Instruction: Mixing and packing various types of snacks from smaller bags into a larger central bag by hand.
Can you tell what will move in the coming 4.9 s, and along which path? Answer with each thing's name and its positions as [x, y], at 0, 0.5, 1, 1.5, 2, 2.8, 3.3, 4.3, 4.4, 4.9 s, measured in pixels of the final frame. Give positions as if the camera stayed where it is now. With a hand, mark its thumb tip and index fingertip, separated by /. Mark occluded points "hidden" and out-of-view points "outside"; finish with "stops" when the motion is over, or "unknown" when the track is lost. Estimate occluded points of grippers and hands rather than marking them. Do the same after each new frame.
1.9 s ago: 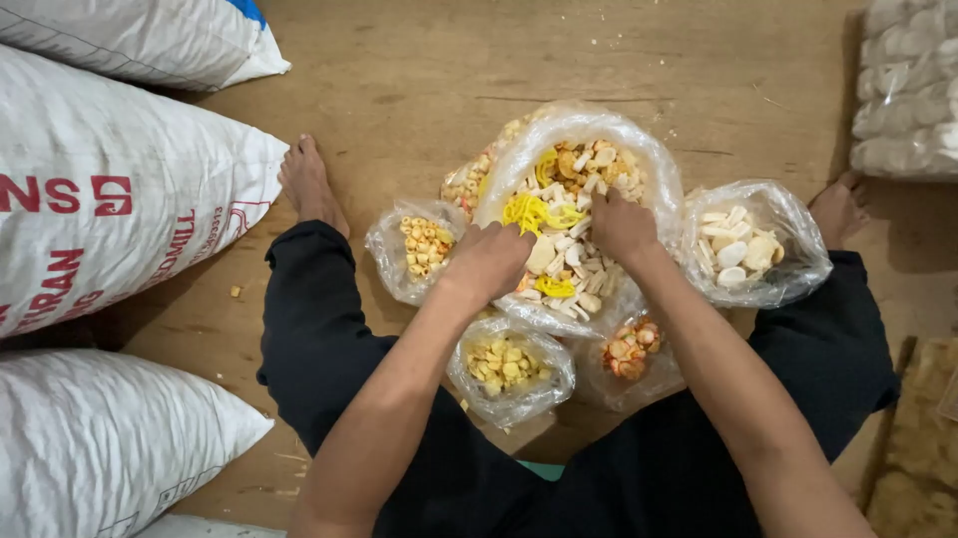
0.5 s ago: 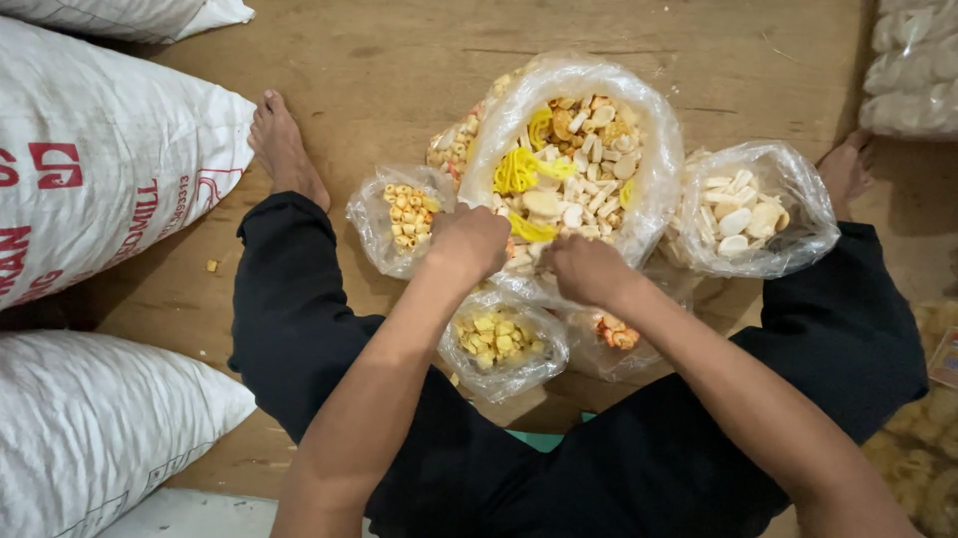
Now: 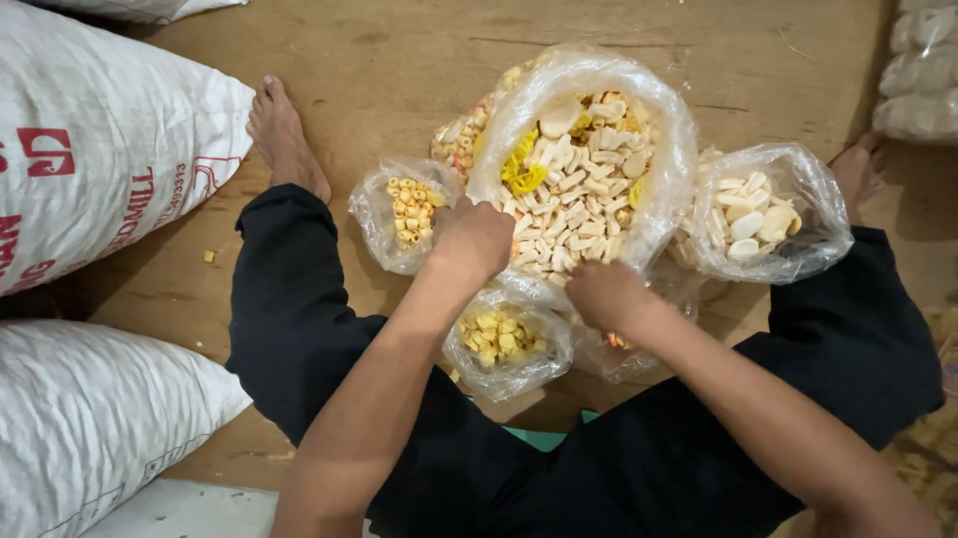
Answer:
red and white round cracker: hidden hidden hidden hidden hidden hidden hidden [541, 298] [575, 336] [625, 327]
left hand: [496, 248]/[494, 245] [490, 247]/[491, 251] [493, 244]/[495, 242] [513, 244]/[514, 244] [550, 241]/[547, 242] [512, 215]/[512, 224] [505, 223]/[513, 214] [538, 319]/[534, 311] [576, 357]/[568, 350] [641, 354]/[630, 343]
right hand: [594, 303]/[591, 307] [593, 226]/[556, 180] [581, 281]/[556, 265] [576, 254]/[561, 240] [610, 284]/[613, 283] [605, 282]/[595, 264] [544, 264]/[551, 259] [549, 261]/[549, 262] [545, 265]/[543, 262] [556, 248]/[561, 235]

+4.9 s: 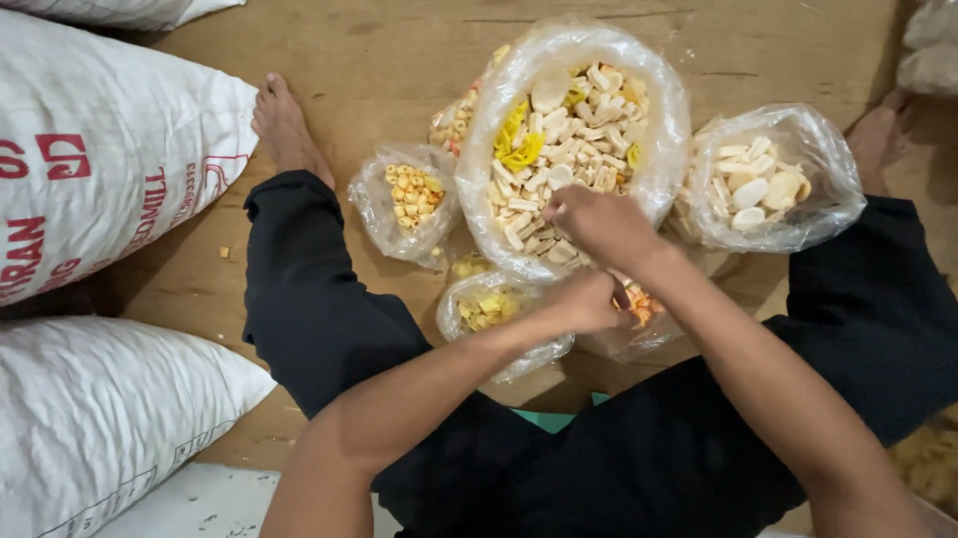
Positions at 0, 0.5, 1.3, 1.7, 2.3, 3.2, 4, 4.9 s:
pale yellow snack piece: hidden hidden hidden hidden [547, 205] [433, 183] hidden hidden
left hand: [637, 330]/[628, 320] [594, 205]/[590, 185] [414, 215]/[385, 211] [431, 214]/[406, 213] [531, 220]/[527, 210] [444, 195]/[437, 177] [469, 222]/[464, 225] [512, 231]/[519, 220]
right hand: [548, 225]/[554, 213] [597, 176]/[592, 215] [502, 214]/[496, 187] [502, 214]/[514, 189] [567, 214]/[563, 191] [609, 205]/[608, 191] [550, 247]/[539, 202] [567, 225]/[559, 214]

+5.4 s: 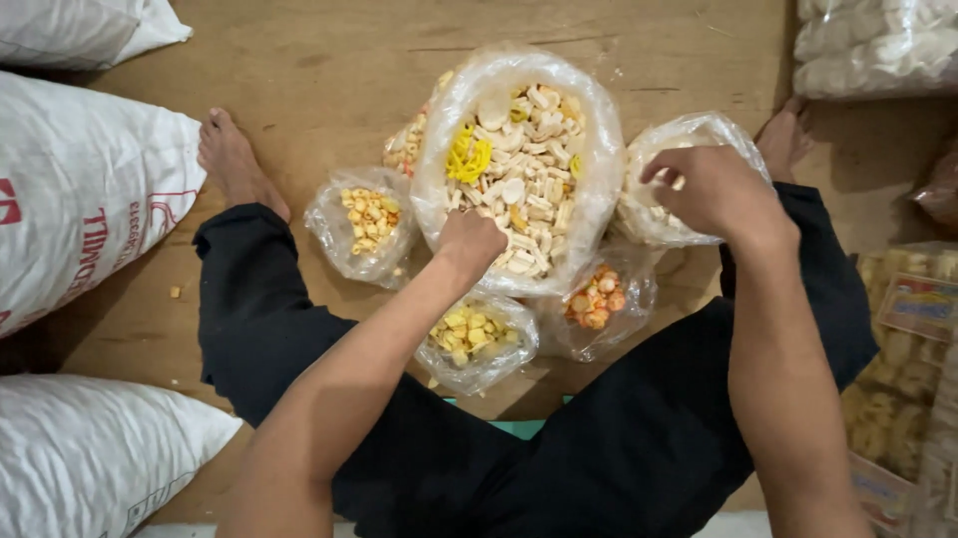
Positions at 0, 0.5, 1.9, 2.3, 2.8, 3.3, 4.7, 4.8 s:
white oval cracker: hidden hidden [646, 189] [596, 208] hidden hidden hidden hidden
left hand: [474, 250]/[480, 257] [470, 246]/[478, 252] [478, 257]/[484, 251] [549, 236]/[553, 208] [485, 251]/[485, 262] [502, 243]/[504, 247] [486, 309]/[489, 294] [487, 295]/[487, 280]
right hand: [659, 186]/[645, 184] [615, 213]/[609, 192] [632, 198]/[629, 182] [570, 216]/[550, 172] [690, 184]/[674, 186] [642, 202]/[632, 182] [570, 207]/[566, 206] [568, 191]/[568, 188]

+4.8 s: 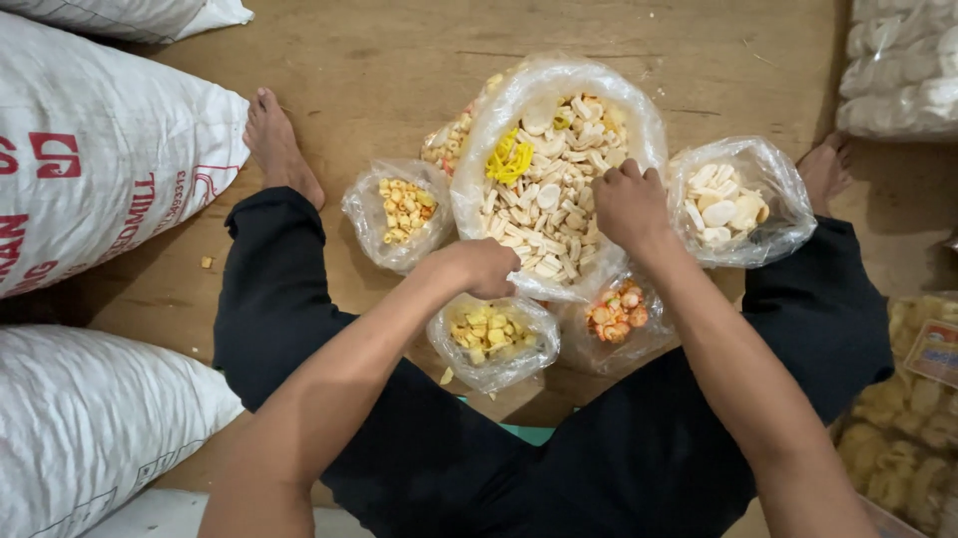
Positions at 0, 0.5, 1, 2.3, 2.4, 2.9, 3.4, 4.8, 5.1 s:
small yellowish chip: hidden hidden hidden [534, 251] [523, 291] hidden hidden hidden hidden
left hand: [515, 293]/[514, 280] [516, 289]/[508, 276] [513, 288]/[503, 273] [529, 264]/[532, 258] [515, 299]/[520, 292] [490, 345]/[500, 325] [495, 328]/[498, 303] [524, 241]/[524, 245] [505, 226]/[505, 230]
right hand: [604, 200]/[604, 197] [604, 183]/[599, 179] [607, 194]/[603, 184] [590, 202]/[588, 190] [587, 211]/[582, 200] [523, 195]/[521, 189] [523, 205]/[529, 190] [572, 281]/[566, 276] [559, 258]/[550, 256]

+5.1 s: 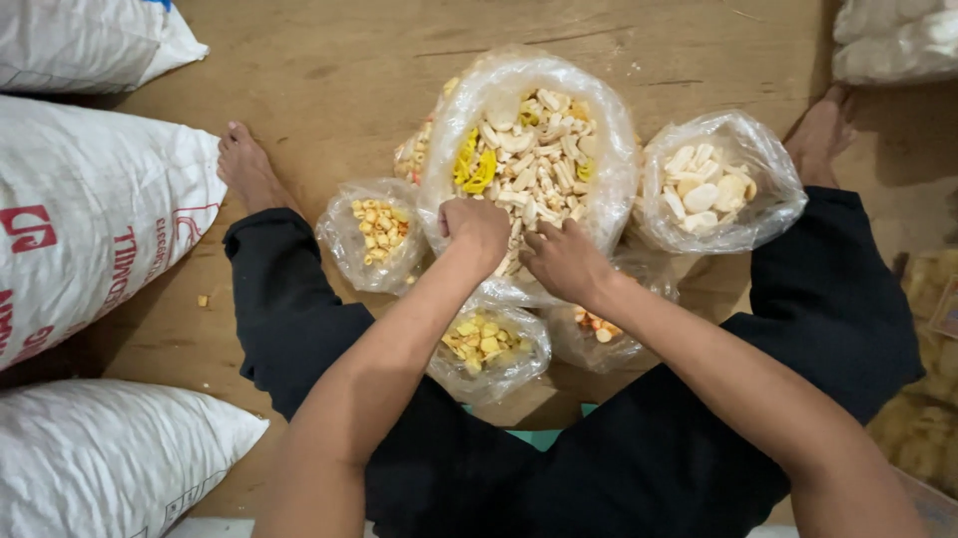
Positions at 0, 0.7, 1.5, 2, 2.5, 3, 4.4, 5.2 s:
left hand: [482, 235]/[483, 238] [490, 266]/[494, 274] [473, 234]/[477, 244] [484, 228]/[487, 237] [506, 232]/[505, 237] [510, 232]/[513, 226] [373, 258]/[372, 240] [416, 274]/[410, 248]
right hand: [536, 263]/[528, 262] [528, 220]/[522, 219] [532, 226]/[542, 211] [568, 274]/[584, 261] [571, 274]/[577, 255] [565, 271]/[571, 251] [530, 211]/[532, 196] [500, 235]/[510, 220]

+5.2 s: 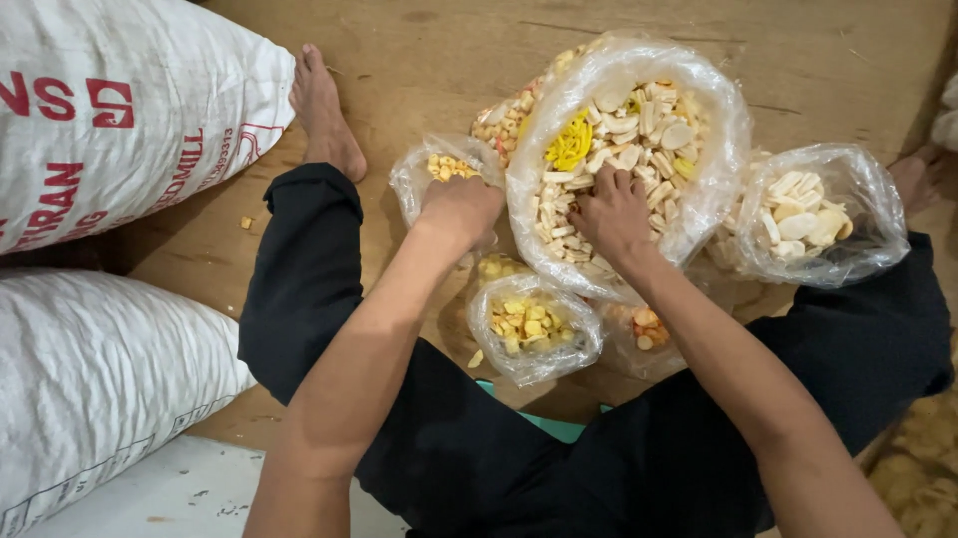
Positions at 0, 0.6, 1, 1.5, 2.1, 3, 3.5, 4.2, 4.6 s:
left hand: [491, 240]/[487, 212] [518, 215]/[534, 180] [578, 193]/[587, 173] [461, 241]/[458, 222] [505, 227]/[504, 202] [516, 217]/[511, 188] [535, 207]/[541, 178] [502, 188]/[499, 175] [509, 219]/[508, 196]
right hand: [573, 220]/[585, 208] [585, 201]/[588, 191] [584, 181]/[580, 170] [590, 209]/[590, 188] [600, 249]/[582, 229] [578, 193]/[587, 196] [588, 197]/[598, 193] [595, 198]/[584, 188] [589, 207]/[592, 212]

